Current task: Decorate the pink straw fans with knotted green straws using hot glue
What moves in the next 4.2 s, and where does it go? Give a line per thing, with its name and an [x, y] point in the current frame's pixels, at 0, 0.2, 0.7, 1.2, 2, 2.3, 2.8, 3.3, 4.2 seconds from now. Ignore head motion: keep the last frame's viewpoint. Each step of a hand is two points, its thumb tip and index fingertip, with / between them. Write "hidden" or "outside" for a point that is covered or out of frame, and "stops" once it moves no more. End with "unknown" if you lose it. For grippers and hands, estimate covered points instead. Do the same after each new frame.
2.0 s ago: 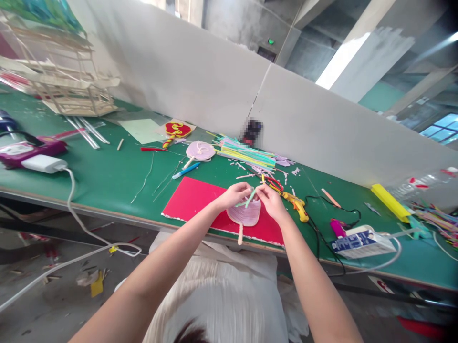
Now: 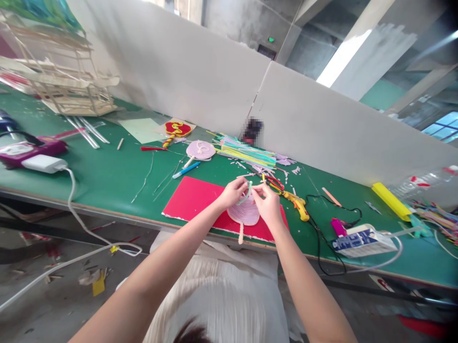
right hand: [252, 190]/[252, 191] [254, 190]/[251, 192] [254, 191]/[249, 191] [260, 196]/[255, 194] [252, 183]/[254, 184] [251, 183]/[254, 183] [252, 185]/[255, 182] [253, 186]/[258, 182] [255, 188]/[258, 184]

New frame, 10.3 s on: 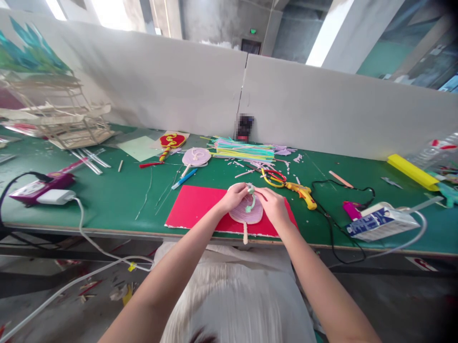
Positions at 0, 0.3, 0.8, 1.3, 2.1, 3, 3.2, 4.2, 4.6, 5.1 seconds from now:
light green knotted straw: [253, 196] [252, 197] [252, 197] [253, 197] [253, 197] [246, 192] [245, 190] [242, 185] stops
left hand: [251, 188]/[249, 194] [254, 190]/[250, 191] [251, 185]/[249, 191] [254, 192]/[252, 193] [254, 193]/[251, 193] [244, 190]/[242, 189] [243, 187]/[242, 189] [241, 183]/[239, 188] stops
right hand: [258, 194]/[251, 191] [256, 194]/[252, 190] [254, 193]/[254, 189] [257, 194]/[257, 187] [258, 192]/[257, 189] [247, 187]/[246, 189] [247, 186]/[247, 189] [246, 187]/[245, 186] [242, 190]/[243, 186] [243, 190]/[240, 186]

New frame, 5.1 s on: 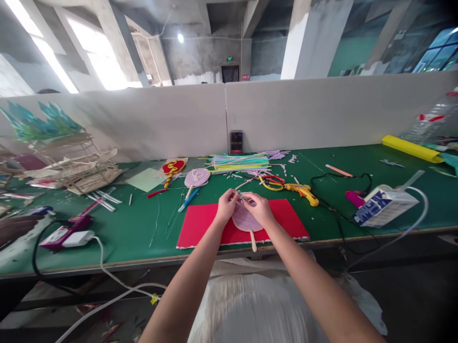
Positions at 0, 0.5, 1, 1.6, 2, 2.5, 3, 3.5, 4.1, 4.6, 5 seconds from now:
light green knotted straw: [241, 195] [241, 196] [247, 200] [250, 204] [251, 205] [247, 200] [242, 197] [243, 197] [244, 199] [248, 200] [248, 200]
left hand: [239, 192]/[239, 198] [241, 193]/[240, 198] [248, 199]/[246, 204] [248, 199]/[243, 205] [249, 201]/[244, 207] [248, 198]/[244, 205] [240, 192]/[237, 199] [242, 193]/[240, 200] [242, 194]/[242, 199] [244, 195]/[242, 202] [244, 197]/[243, 203]
right hand: [244, 200]/[240, 196] [246, 198]/[242, 196] [248, 194]/[249, 201] [248, 196]/[249, 202] [248, 198]/[250, 203] [248, 197]/[250, 202] [246, 196]/[247, 195] [247, 197]/[247, 199] stops

